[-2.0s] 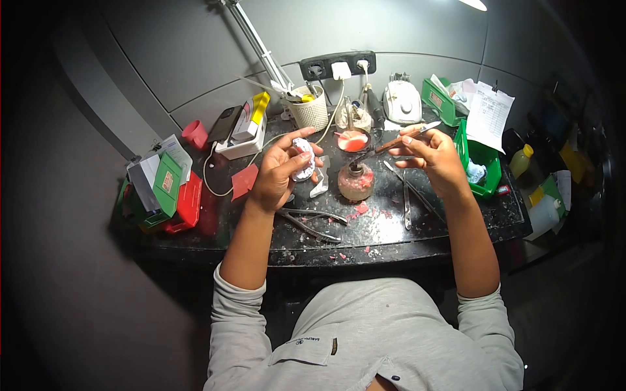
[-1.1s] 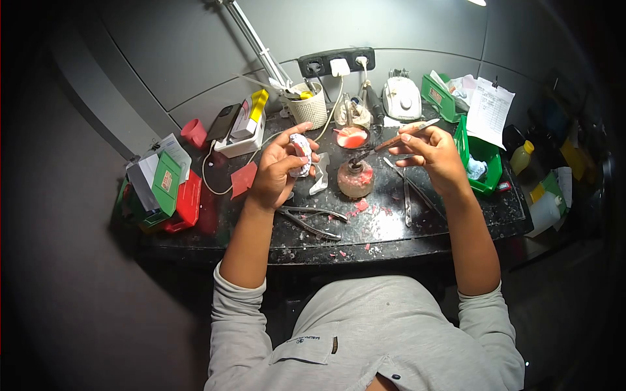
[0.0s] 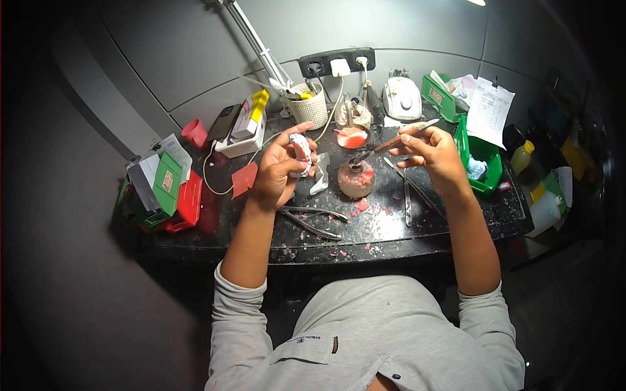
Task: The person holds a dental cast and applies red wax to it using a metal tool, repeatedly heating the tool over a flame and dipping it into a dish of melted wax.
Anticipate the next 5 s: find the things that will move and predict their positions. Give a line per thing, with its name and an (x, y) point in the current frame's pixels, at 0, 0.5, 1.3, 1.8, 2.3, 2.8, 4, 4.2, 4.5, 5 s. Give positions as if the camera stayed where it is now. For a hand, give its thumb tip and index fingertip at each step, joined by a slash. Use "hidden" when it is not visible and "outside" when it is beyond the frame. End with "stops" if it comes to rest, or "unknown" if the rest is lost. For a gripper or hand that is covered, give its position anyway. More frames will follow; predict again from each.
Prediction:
white dental cast with red wax: (300, 155) (305, 153) (311, 152) (313, 155) (317, 163) (321, 170) (324, 175) stops
metal wax knife with wooden handle: hidden hidden (403, 129) (404, 128) (399, 138) (399, 138) (375, 157) (373, 158) stops
left hand: (305, 159)/(310, 123) (303, 164)/(306, 119) (322, 166)/(312, 129) (326, 172)/(317, 133) (334, 185)/(322, 143) (346, 195)/(319, 158) (350, 196)/(326, 158) stops

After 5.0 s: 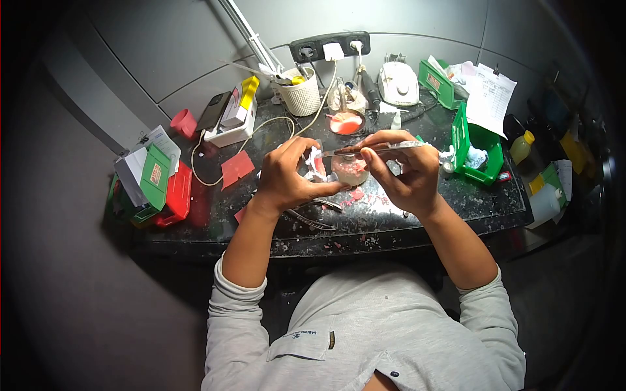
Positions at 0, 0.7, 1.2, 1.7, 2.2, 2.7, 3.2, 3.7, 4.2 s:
metal wax knife with wooden handle: (369, 149) (367, 151) (367, 152) (367, 155) (391, 133) (399, 130) (401, 131) (368, 153) (366, 155)
left hand: (342, 182)/(317, 145) (341, 182)/(317, 146) (340, 183)/(317, 146) (340, 182)/(318, 145) (339, 182)/(313, 141) (335, 178)/(316, 130) (334, 177)/(318, 128) (336, 185)/(324, 137) (336, 184)/(324, 138)
right hand: (367, 152)/(368, 141) (366, 154)/(364, 144) (367, 157)/(364, 144) (367, 158)/(363, 145) (390, 136)/(390, 127) (396, 130)/(397, 122) (404, 130)/(404, 122) (369, 156)/(365, 143) (368, 159)/(362, 144)

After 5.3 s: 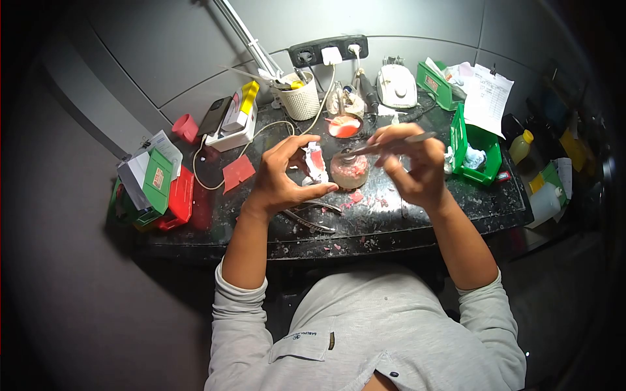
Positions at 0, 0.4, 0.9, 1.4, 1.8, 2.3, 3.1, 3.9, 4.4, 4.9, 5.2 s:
metal wax knife with wooden handle: (383, 146) (400, 126) (398, 128) (375, 139) (371, 142) (396, 122) (395, 126) (374, 136) (370, 142) (396, 117) (395, 117)
right hand: (386, 152)/(382, 138) (399, 128)/(398, 117) (402, 124)/(400, 117) (384, 139)/(377, 127) (375, 144)/(368, 133) (394, 125)/(389, 115) (399, 119)/(397, 116) (381, 136)/(376, 127) (376, 142)/(372, 130) (400, 116)/(397, 109) (397, 117)/(395, 109)

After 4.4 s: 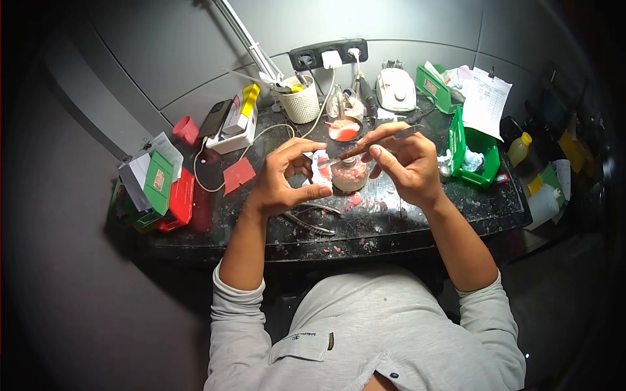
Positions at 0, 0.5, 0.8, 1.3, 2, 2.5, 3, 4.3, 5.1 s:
metal wax knife with wooden handle: (370, 146) (395, 120) (394, 121) (393, 130) (375, 139) (376, 143) (377, 142) (377, 148) (378, 137)
left hand: (329, 192)/(326, 146) (327, 189)/(322, 141) (327, 190)/(322, 140) (323, 183)/(323, 144) (315, 178)/(324, 147) (314, 177)/(322, 146) (313, 178)/(321, 145) (314, 175)/(319, 142) (313, 176)/(316, 132)
right hand: (375, 145)/(372, 133) (399, 119)/(396, 112) (396, 120)/(394, 113) (398, 126)/(396, 120) (383, 139)/(379, 130) (384, 141)/(381, 129) (386, 142)/(383, 132) (385, 146)/(382, 138) (387, 133)/(381, 127)

